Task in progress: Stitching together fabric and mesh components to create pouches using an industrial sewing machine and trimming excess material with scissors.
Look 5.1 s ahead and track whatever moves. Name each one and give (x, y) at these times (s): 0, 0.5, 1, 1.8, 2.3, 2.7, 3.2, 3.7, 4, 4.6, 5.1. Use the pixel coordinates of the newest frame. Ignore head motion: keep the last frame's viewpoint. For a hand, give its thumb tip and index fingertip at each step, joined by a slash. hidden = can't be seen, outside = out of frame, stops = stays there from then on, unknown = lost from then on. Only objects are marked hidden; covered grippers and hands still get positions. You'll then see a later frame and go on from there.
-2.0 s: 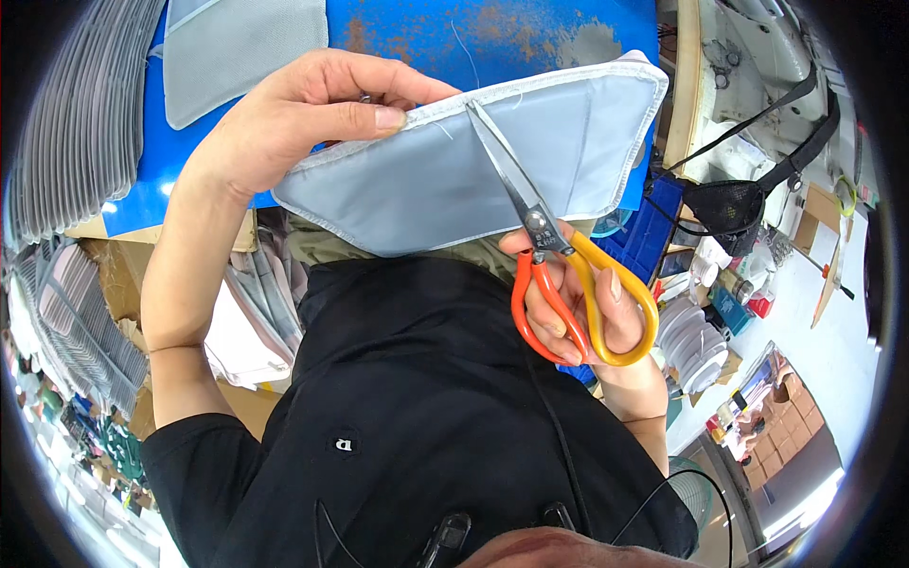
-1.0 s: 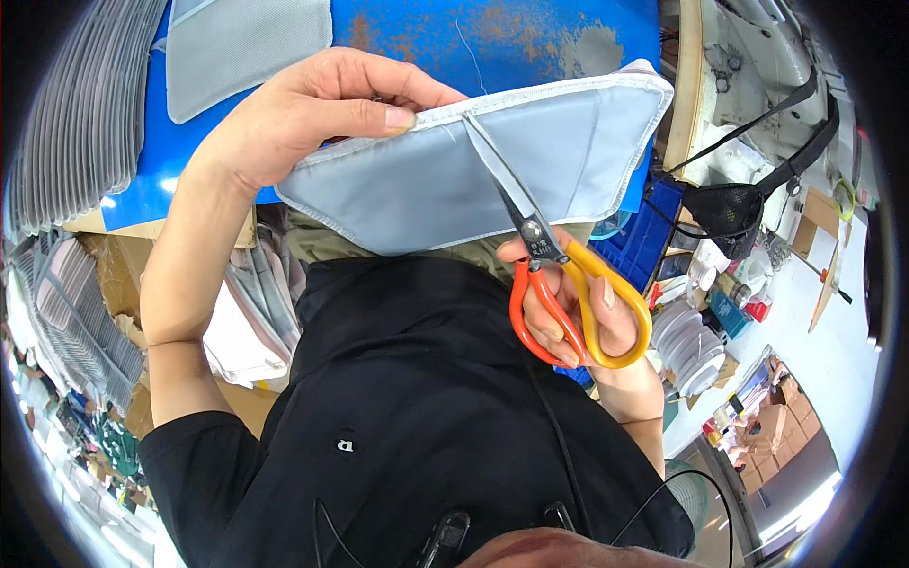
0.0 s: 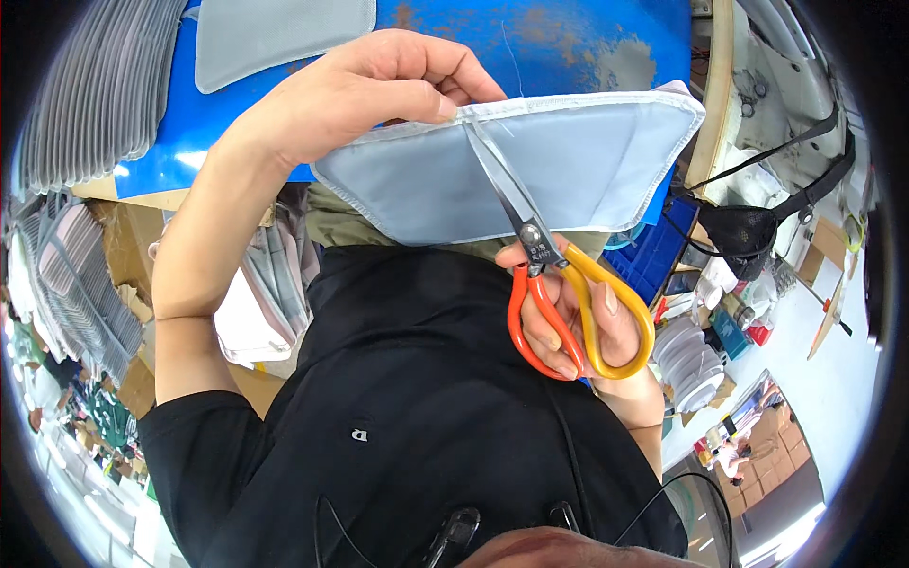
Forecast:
red and yellow scissors: (543, 257) (539, 254) (580, 246) (621, 74) stops
pink and light blue fabric panel: (504, 170) (505, 169) (521, 165) (442, 128) (516, 254) (517, 240) (506, 221) (473, 243) (374, 122) (495, 193) (368, 141)
pink zipper gusset loop: hidden hidden hidden outside (560, 269) (560, 228) (547, 209) (537, 288) (398, 65) (575, 123) (434, 74)
gray binding strip: (504, 108) (505, 108) (539, 93) (432, 171) (594, 205) (603, 209) (582, 176) (570, 272) (624, 229) (655, 192) (608, 231)
left hand: (452, 112)/(489, 109) (444, 126)/(479, 122) (471, 128)/(505, 108) (405, 147)/(406, 145) (641, 116)/(603, 94) (592, 74)/(548, 63) (534, 78)/(515, 54) (498, 185)/(452, 161) (281, 12)/(249, 20) (535, 119)/(550, 83) outside
right hand: (616, 278)/(501, 253) (603, 273)/(499, 252) (615, 289)/(549, 233) (448, 284)/(481, 119) (571, 243)/(585, 186) (619, 231)/(611, 226) (590, 198)/(561, 190) (600, 306)/(590, 326) (698, 311)/(658, 335) (685, 230)/(691, 216) (664, 286)/(667, 295)

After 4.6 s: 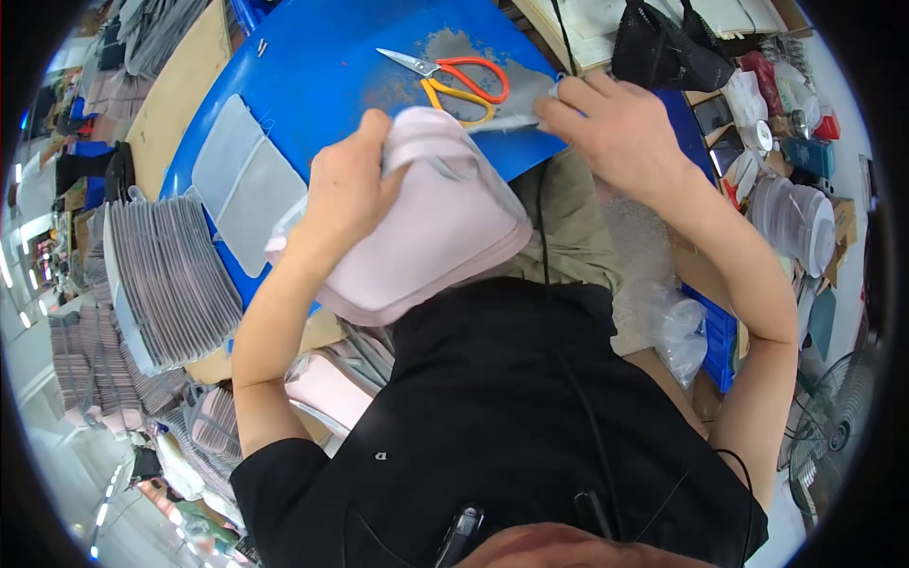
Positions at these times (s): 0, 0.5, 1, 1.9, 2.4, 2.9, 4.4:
pink and light blue fabric panel: (419, 227) (346, 251) (349, 268) (382, 217) (307, 225) (349, 239) (262, 192)
pink zipper gusset loop: (426, 142) (350, 188) (394, 312) (330, 259) (289, 318) (384, 285) (257, 158)
gray binding strip: (508, 122) (517, 181) (518, 137) (586, 96) (579, 221) (625, 133) (513, 158)
left hand: (404, 165)/(381, 142) (267, 195)/(258, 179) (401, 213)/(371, 187) (411, 187)/(419, 143) (225, 187)/(216, 170) (413, 185)/(403, 164) (159, 132)/(181, 124)
right hand: (570, 115)/(558, 101) (609, 174)/(622, 178) (658, 114)/(664, 100) unknown

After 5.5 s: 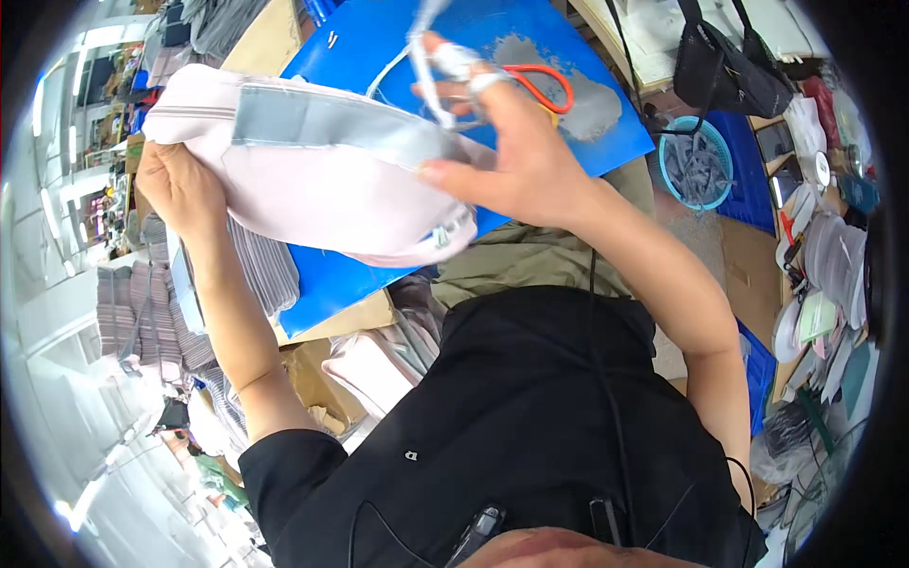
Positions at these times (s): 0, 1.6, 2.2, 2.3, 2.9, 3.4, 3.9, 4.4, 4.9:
pink and light blue fabric panel: (313, 177) (364, 177) (360, 168) (361, 165) (382, 159) (399, 155) (172, 220) (168, 273) (180, 283)
pink zipper gusset loop: (313, 116) (321, 217) (314, 220) (311, 223) (414, 241) (486, 252) (448, 254) (465, 250) (447, 274)
gray binding strip: (447, 64) (705, 178) (651, 176) (651, 176) hidden hidden hidden hidden hidden
left hand: (158, 125)/(190, 104) (435, 263)/(416, 224) (413, 244)/(418, 193) (411, 237)/(416, 190) (178, 250)/(173, 233) (427, 229)/(429, 179) (154, 293)/(153, 280) (164, 314)/(127, 307) (222, 294)/(186, 285)
right hand: (427, 173)/(435, 49) (712, 171)/(709, 175) (589, 206)/(586, 169) (489, 214)/(487, 170) (490, 172)/(481, 164) (477, 170)/(484, 181) (535, 181)/(546, 191) (479, 175)/(476, 167) (445, 188)/(449, 191)

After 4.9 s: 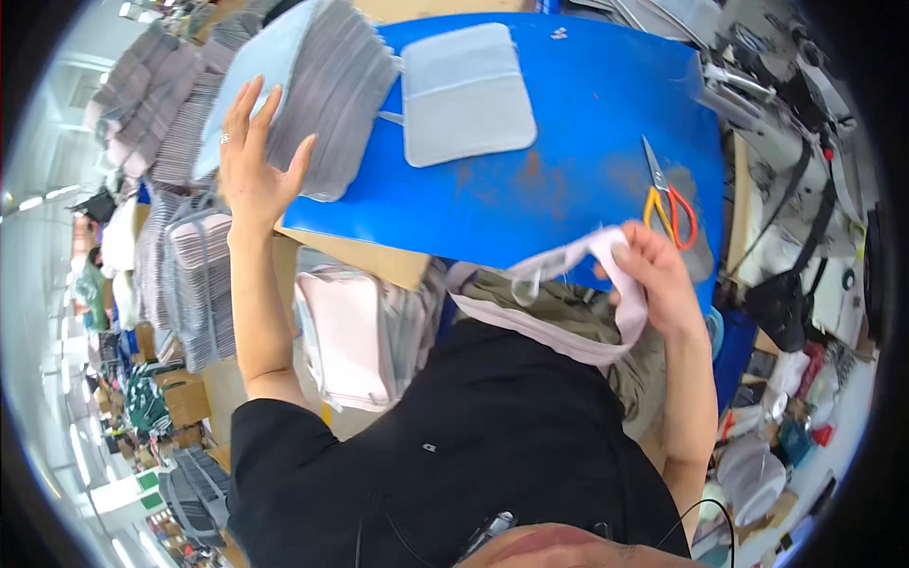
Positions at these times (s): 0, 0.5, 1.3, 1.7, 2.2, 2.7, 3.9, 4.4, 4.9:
pink zipper gusset loop: (554, 298) (612, 152) (634, 138) (620, 158) (598, 158) (576, 155) (611, 118) hidden hidden
gray mesh pocket panel: (466, 92) (464, 94) (560, 228) (592, 269) (608, 240) (603, 234) (621, 222) (618, 141) (615, 128)
left hand: (298, 134)/(278, 92) (431, 124)/(390, 104) (442, 238)/(407, 191) (598, 214)/(613, 192) (570, 170)/(558, 145) (564, 159)/(551, 150) (609, 87)/(594, 80) (637, 25)/(649, 24) (617, 5)/outside
right hand: (614, 241)/(606, 242) (633, 190)/(661, 120) (594, 213)/(585, 212) (606, 246)/(617, 244) (642, 238)/(658, 248) (639, 245)/(642, 235) (668, 223)/(663, 220) (707, 128)/(683, 137) (706, 105)/(682, 116)

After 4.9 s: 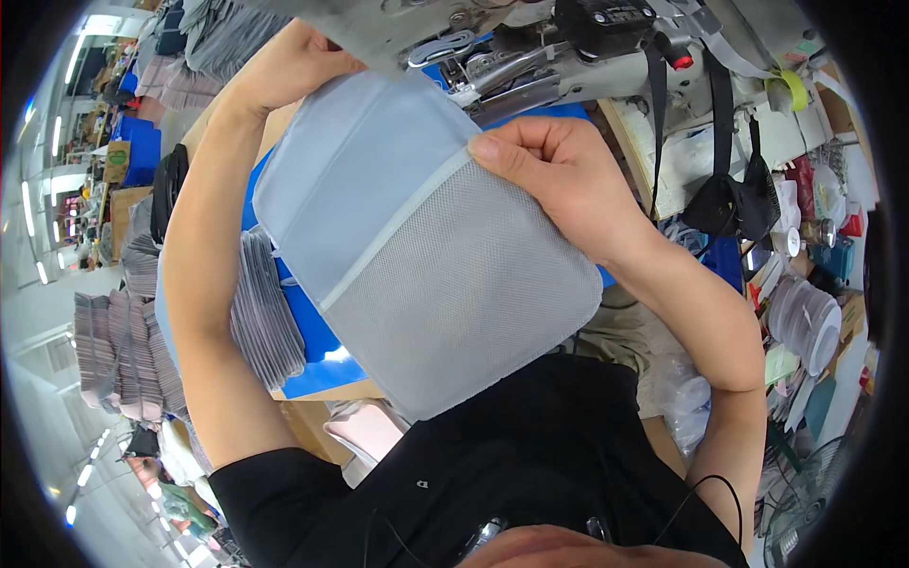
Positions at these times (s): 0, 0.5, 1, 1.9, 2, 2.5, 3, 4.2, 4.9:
pink zipper gusset loop: hidden hidden hidden (505, 206) (499, 197) (481, 173) (481, 203) (472, 166) (494, 219)
gray mesh pocket panel: (419, 234) (412, 208) (414, 195) (367, 140) (361, 120) (388, 103) (458, 272) (400, 91) (417, 247)
left hand: (350, 69)/(357, 34) (371, 52)/(363, 10) (417, 314)/(474, 265) (349, 235)/(434, 173) (336, 207)/(421, 146) (349, 155)/(438, 104) (469, 170)/(459, 119) (337, 155)/(430, 99) (442, 180)/(453, 131)
right hand: (475, 148)/(468, 166) (480, 124)/(468, 126) (491, 138)/(468, 126) (491, 156)/(469, 134) (478, 137)/(458, 120) (471, 129)/(459, 120) stops

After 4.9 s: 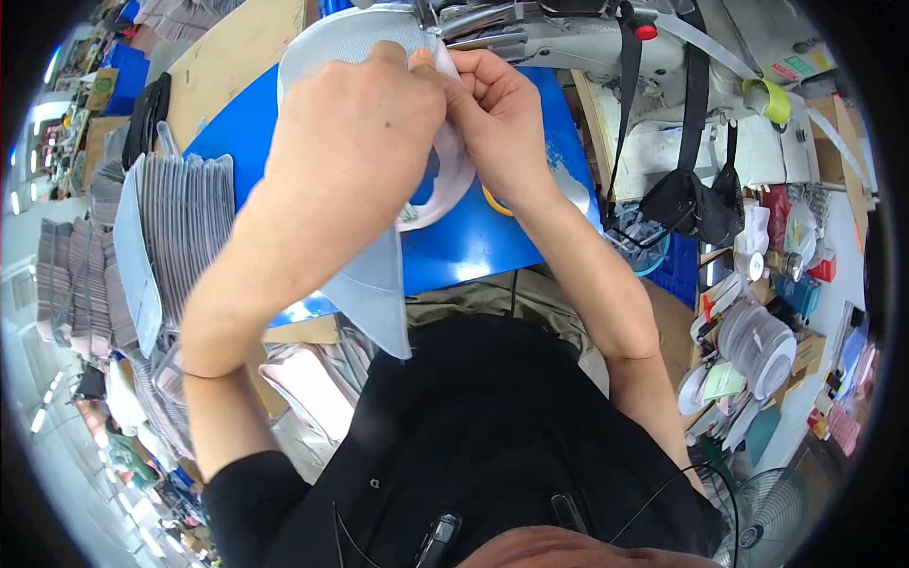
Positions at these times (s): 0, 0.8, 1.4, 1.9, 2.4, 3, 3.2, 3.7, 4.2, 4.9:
pink zipper gusset loop: (449, 170) (475, 172) (433, 222) (398, 146) (406, 168) (467, 176) (466, 145) (460, 149) (477, 184) (433, 131)
gray mesh pocket panel: (362, 170) (401, 194) (357, 107) (372, 36) (377, 38) (427, 187) (395, 100) (394, 113) (393, 128) (397, 46)
left hand: (397, 110)/(417, 68) (364, 325)/(421, 279) (328, 218)/(423, 166) (293, 68)/(392, 46) (326, 99)/(399, 46) (438, 109)/(424, 57) (445, 210)/(437, 94) (419, 193)/(404, 152) (439, 213)/(475, 173) (408, 118)/(453, 74)
right hand: (433, 76)/(428, 65) (468, 184)/(456, 157) (466, 148)/(449, 126) (437, 77)/(429, 63) (440, 78)/(433, 60) (452, 102)/(447, 72) (480, 162)/(475, 127) (452, 105)/(483, 63) (479, 182)/(468, 162) (439, 85)/(430, 76)

